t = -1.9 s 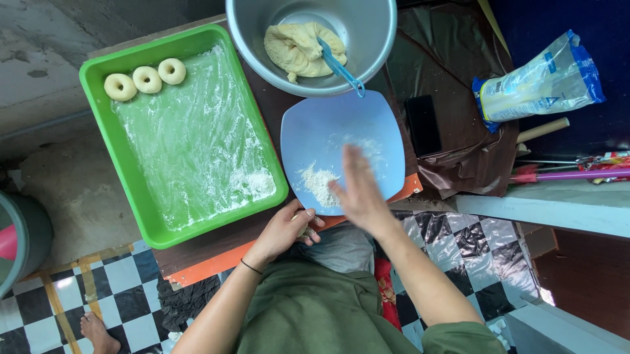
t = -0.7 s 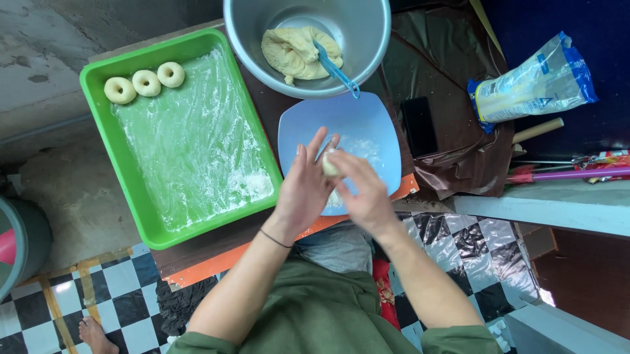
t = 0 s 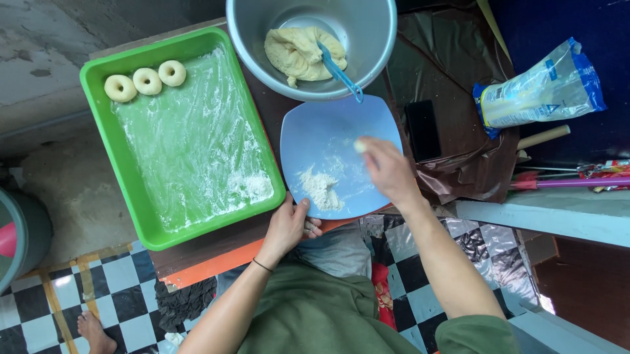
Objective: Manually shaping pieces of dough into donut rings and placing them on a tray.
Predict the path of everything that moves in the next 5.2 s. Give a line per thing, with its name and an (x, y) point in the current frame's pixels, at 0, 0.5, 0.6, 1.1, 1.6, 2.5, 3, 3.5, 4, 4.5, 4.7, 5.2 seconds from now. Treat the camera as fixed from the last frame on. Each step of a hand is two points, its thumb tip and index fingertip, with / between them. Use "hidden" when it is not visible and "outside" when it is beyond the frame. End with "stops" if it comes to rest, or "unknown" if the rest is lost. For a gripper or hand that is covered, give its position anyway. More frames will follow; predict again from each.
small dough ball: (361, 146) hidden hidden hidden hidden (379, 172) (374, 177) (370, 182) (375, 177) (380, 172) (382, 170) (385, 169)
left hand: (321, 204)/(307, 199) (320, 205)/(308, 198) (320, 204)/(309, 198) (316, 203)/(311, 203) (319, 206)/(314, 207) (321, 206)/(317, 210) (318, 199)/(314, 206) (324, 209)/(320, 216) (316, 205)/(313, 208) (306, 200)/(305, 198) stops
right hand: (362, 157)/(356, 142) (337, 136)/(355, 107) (329, 140)/(341, 110) (335, 157)/(331, 132) (364, 165)/(350, 149) (370, 178)/(370, 163) (340, 114)/(348, 90) (364, 186)/(363, 174) (344, 129)/(354, 106) (351, 179)/(353, 157) (374, 169)/(370, 152) (344, 100)/(352, 79)

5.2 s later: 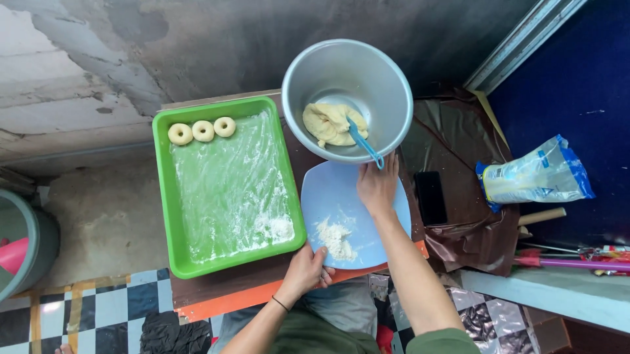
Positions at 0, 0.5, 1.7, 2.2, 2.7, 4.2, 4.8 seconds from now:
small dough ball: (397, 227) (400, 227) hidden hidden (375, 219) hidden (383, 221)
left hand: (325, 248)/(322, 244) (337, 253)/(333, 253) (342, 254)/(334, 252) (341, 253)/(334, 256) (342, 253)/(335, 253) (342, 251)/(336, 254) (339, 255)/(333, 255)
right hand: (365, 163)/(373, 147) (389, 224)/(387, 217) (373, 219)/(377, 200) (358, 186)/(363, 168) (379, 219)/(379, 200) (357, 170)/(369, 163) (383, 220)/(382, 204)

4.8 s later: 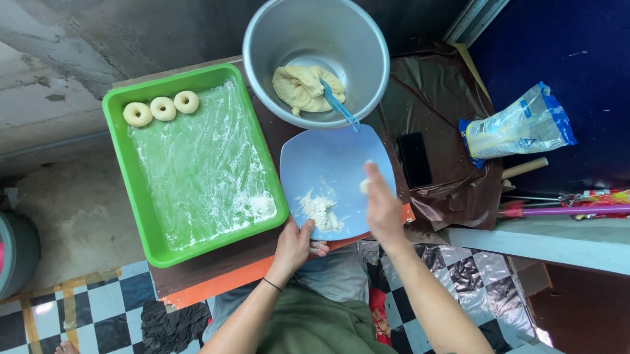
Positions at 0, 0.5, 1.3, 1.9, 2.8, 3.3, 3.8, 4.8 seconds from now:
small dough ball: (366, 186) (360, 182) (352, 175) (355, 177) (360, 180) hidden hidden hidden
right hand: (367, 185)/(364, 168) (340, 133)/(348, 117) (335, 178)/(356, 153) (359, 201)/(358, 187) (345, 183)/(351, 160) (340, 166)/(352, 142) (331, 177)/(332, 154) (364, 202)/(355, 184)

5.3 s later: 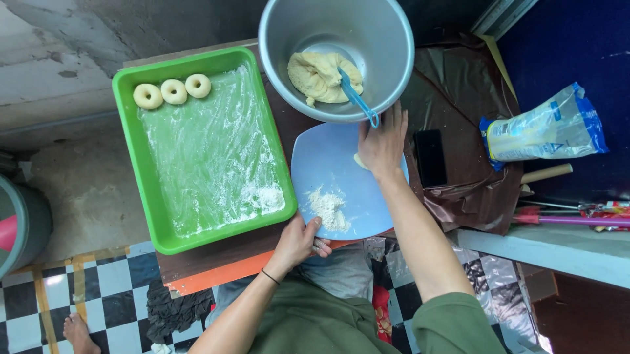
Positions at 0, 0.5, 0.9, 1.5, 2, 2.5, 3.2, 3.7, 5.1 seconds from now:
small dough ball: (361, 160) (364, 201) (369, 200) (377, 198) (384, 197) (383, 196) (381, 195) hidden hidden
left hand: (332, 221)/(326, 227) (331, 222)/(327, 227) (335, 224)/(329, 228) (331, 221)/(325, 229) (328, 221)/(324, 224) (325, 222)/(323, 228) (316, 219)/(316, 222) (324, 223)/(322, 230) (325, 227)/(322, 235)
right hand: (361, 119)/(373, 111) (354, 220)/(357, 197) (372, 186)/(371, 168) (363, 128)/(368, 120) (383, 199)/(381, 184) (356, 137)/(375, 119) (377, 194)/(377, 189) (347, 162)/(367, 136) (354, 147)/(372, 124)

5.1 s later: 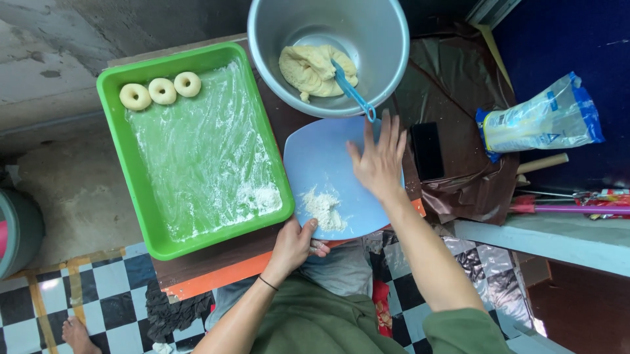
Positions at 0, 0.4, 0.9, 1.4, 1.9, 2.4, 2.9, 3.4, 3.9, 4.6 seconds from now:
small dough ball: hidden hidden (384, 206) (385, 204) (386, 202) (387, 201) (388, 202) (389, 203) (390, 204) (371, 150)
left hand: (322, 226)/(319, 234) (312, 222)/(311, 222) (310, 223)/(303, 217) (314, 225)/(314, 230) (312, 223)/(311, 225) (312, 224)/(306, 218) (313, 226)/(313, 228) (312, 224)/(310, 223) (314, 225)/(307, 220) (314, 227)/(313, 228)
right hand: (351, 144)/(369, 120) (359, 122)/(363, 114) (373, 207)/(372, 199) (354, 153)/(374, 128) (354, 138)/(361, 123) (382, 198)/(379, 188) (354, 141)/(373, 118) (354, 139)/(361, 124) (385, 202)/(380, 191) (374, 110)/(382, 97)

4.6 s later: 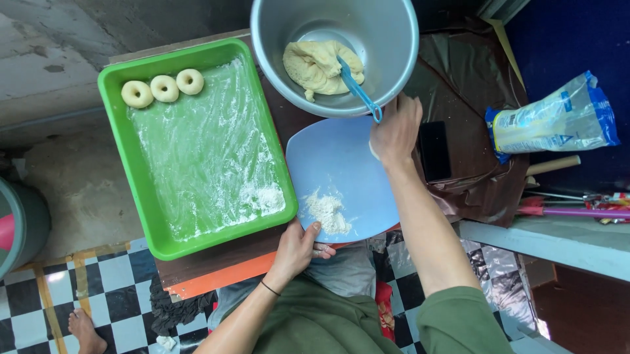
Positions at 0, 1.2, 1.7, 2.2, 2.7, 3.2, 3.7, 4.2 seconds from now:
small dough ball: (374, 148) hidden hidden (389, 193) (389, 192) (389, 191) (389, 190) hidden
left hand: (316, 225)/(315, 227) (316, 225)/(313, 224) (315, 222)/(311, 219) (316, 225)/(308, 217) (319, 225)/(315, 226) (316, 224)/(313, 220) (315, 223)/(309, 213) (319, 225)/(316, 222)
right hand: (378, 107)/(386, 93) (361, 146)/(385, 120) (356, 141)/(372, 123) (384, 198)/(389, 189) (355, 136)/(380, 113) (348, 155)/(369, 131) (390, 193)/(383, 185) (356, 138)/(382, 114)

